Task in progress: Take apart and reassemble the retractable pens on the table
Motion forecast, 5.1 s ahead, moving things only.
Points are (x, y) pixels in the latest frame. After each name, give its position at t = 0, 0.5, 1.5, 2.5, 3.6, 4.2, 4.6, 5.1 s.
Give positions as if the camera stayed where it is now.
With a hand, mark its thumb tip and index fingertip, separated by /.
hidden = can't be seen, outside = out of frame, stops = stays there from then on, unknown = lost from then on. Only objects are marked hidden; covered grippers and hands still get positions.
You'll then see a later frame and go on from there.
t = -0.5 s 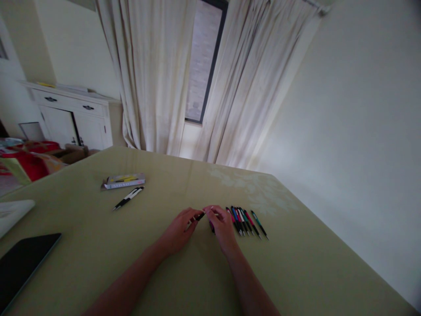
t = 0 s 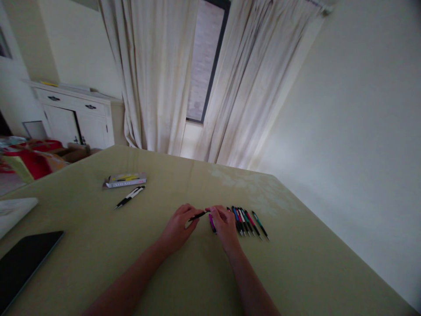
black grip section of purple pen: (195, 217) (188, 210) (188, 217) (188, 213) (194, 212) (195, 214) stops
thin ink refill of purple pen: (205, 213) (195, 211) hidden hidden hidden hidden hidden hidden
left hand: (198, 219)/(205, 212) (190, 211)/(194, 211) (195, 217)/(197, 216) (197, 216)/(195, 208) (194, 214)/(193, 208) (193, 213)/(192, 210) (193, 210)/(192, 208) (193, 213)/(192, 216)
right hand: (211, 207)/(205, 209) (207, 219)/(209, 213) (200, 217)/(198, 216) (201, 214)/(201, 214) (204, 211)/(203, 216) stops

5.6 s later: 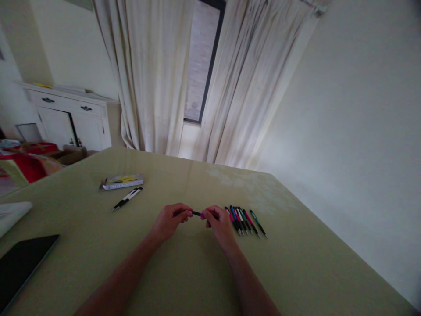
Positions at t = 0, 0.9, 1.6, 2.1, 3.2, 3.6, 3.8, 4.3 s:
purple pen barrel: (209, 216) (211, 212) (213, 208) (237, 211) (235, 215) stops
black grip section of purple pen: (195, 213) (197, 212) (199, 213) hidden (239, 226) stops
white pen barrel: (135, 192) (135, 192) (135, 192) (138, 192) (210, 210) stops
black grip section of white pen: (123, 203) (123, 203) (123, 203) hidden (197, 214) (196, 214) (198, 215) (192, 216)
left hand: (192, 211)/(192, 212) (194, 215)/(195, 215) (198, 216)/(196, 219) (138, 201)/(134, 199) (196, 215)/(197, 218) (195, 212)/(194, 221) stops
right hand: (204, 210)/(203, 215) (209, 206)/(208, 200) (211, 205)/(212, 199) (236, 211)/(236, 209) (210, 205)/(206, 211) (209, 205)/(205, 210) stops

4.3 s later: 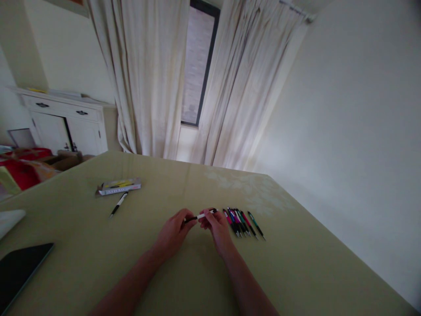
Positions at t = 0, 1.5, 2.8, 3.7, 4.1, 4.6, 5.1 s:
white pen barrel: (206, 214) (205, 225) (206, 229) stops
black grip section of white pen: (190, 219) (181, 212) (179, 218) (181, 223) (188, 229) (188, 230) (181, 227)
thin ink refill of white pen: hidden (187, 211) (205, 211) (202, 216) (201, 221) (200, 221) (189, 217)
left hand: (194, 217)/(193, 225) (183, 212)/(186, 213) (185, 216)/(188, 218) (184, 223)/(188, 223) (195, 233)/(194, 231) (196, 233)/(194, 229) (187, 225)/(183, 231)
right hand: (205, 210)/(200, 214) (202, 219)/(204, 216) (214, 209)/(214, 212) (210, 212)/(213, 214) (210, 211)/(213, 214) (210, 212)/(212, 215) (206, 210)/(207, 214)

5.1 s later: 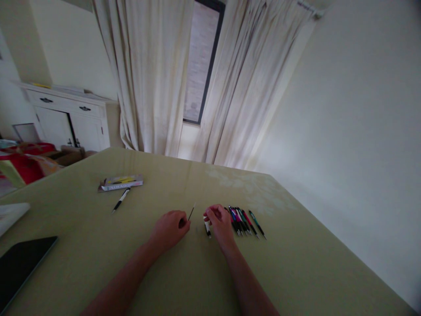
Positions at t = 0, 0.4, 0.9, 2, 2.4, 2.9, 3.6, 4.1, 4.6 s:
black grip section of white pen: (182, 224) (182, 229) (180, 210) (198, 221) (200, 221) (198, 225) stops
thin ink refill of white pen: (191, 214) (186, 222) (186, 227) (186, 227) (186, 227) (186, 227) (186, 227) (186, 225) (178, 217)
left hand: (189, 222)/(185, 228) (186, 229)/(181, 235) (185, 207)/(190, 207) (195, 214)/(195, 214) (196, 228)/(198, 229) (192, 223)/(192, 221) (183, 215)/(178, 223) (184, 218)/(179, 223) (169, 220)/(170, 219)
right hand: (207, 208)/(208, 211) (208, 209)/(208, 212) (206, 209)/(205, 213) (198, 220)/(199, 219) (201, 225)/(200, 225) (204, 217)/(203, 220) (209, 210)/(208, 214) stops

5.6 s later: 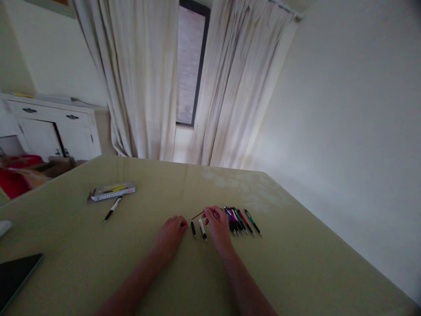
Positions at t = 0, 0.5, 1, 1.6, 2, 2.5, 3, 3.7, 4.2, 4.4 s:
white pen barrel: (203, 229) (203, 229) (203, 229) (203, 229) (203, 229) (203, 229) (203, 229) (201, 220) (199, 224) (199, 224)
black grip section of white pen: (193, 229) (193, 229) (193, 229) (193, 225) (178, 215) (178, 214) (186, 222) (183, 219) (182, 223) (182, 223)
thin ink refill of white pen: (199, 214) (198, 212) (193, 220) (196, 209) (193, 211) (190, 216) (194, 223) (190, 217) hidden hidden
small metal pen spring: (187, 227) (190, 216) (189, 219) hidden hidden hidden hidden hidden hidden hidden
left hand: (186, 224)/(187, 228) (189, 214)/(190, 218) (188, 215)/(187, 215) (195, 235)/(197, 236) (181, 214)/(187, 210) (180, 211)/(186, 211) (188, 221)/(194, 222) (180, 217)/(187, 217) (186, 224)/(191, 222) (189, 222)/(192, 224)
right hand: (206, 207)/(205, 213) (207, 205)/(205, 212) (192, 220)/(193, 225) (196, 214)/(196, 216) (196, 216)/(196, 218) (196, 217)/(195, 219) (197, 214)/(197, 215) (198, 219)/(197, 218) (194, 224)/(193, 222) (193, 223)/(194, 222)

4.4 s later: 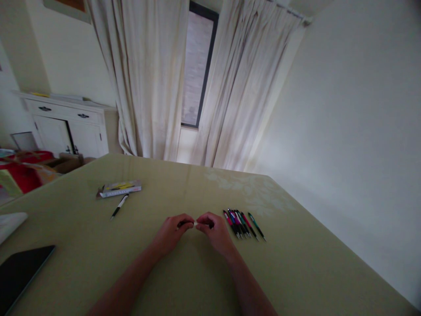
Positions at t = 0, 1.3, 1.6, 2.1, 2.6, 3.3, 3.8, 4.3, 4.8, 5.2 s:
white pen barrel: (204, 226) (203, 224) (204, 225) (201, 226) (200, 225) (200, 224) (201, 222) (201, 223) (202, 219) (207, 212)
black grip section of white pen: (186, 224) (190, 220) (191, 220) (190, 219) (189, 217) (191, 215) (191, 215) (192, 215) stops
left hand: (193, 223)/(196, 225) (190, 214)/(189, 217) (189, 214)/(188, 213) (189, 215)/(188, 205) (185, 211)/(184, 211) (186, 210)/(186, 210) (187, 211)/(187, 211) (188, 212)/(187, 212) (187, 211)/(187, 209) (192, 215)/(190, 212)
right hand: (196, 225)/(197, 223) (199, 216)/(199, 220) (200, 216)/(200, 220) (198, 217)/(197, 221) (197, 217)/(196, 221) (198, 215)/(196, 218) (197, 217)/(196, 218) (197, 216)/(196, 219) (200, 214)/(199, 216) (211, 207)/(208, 205)

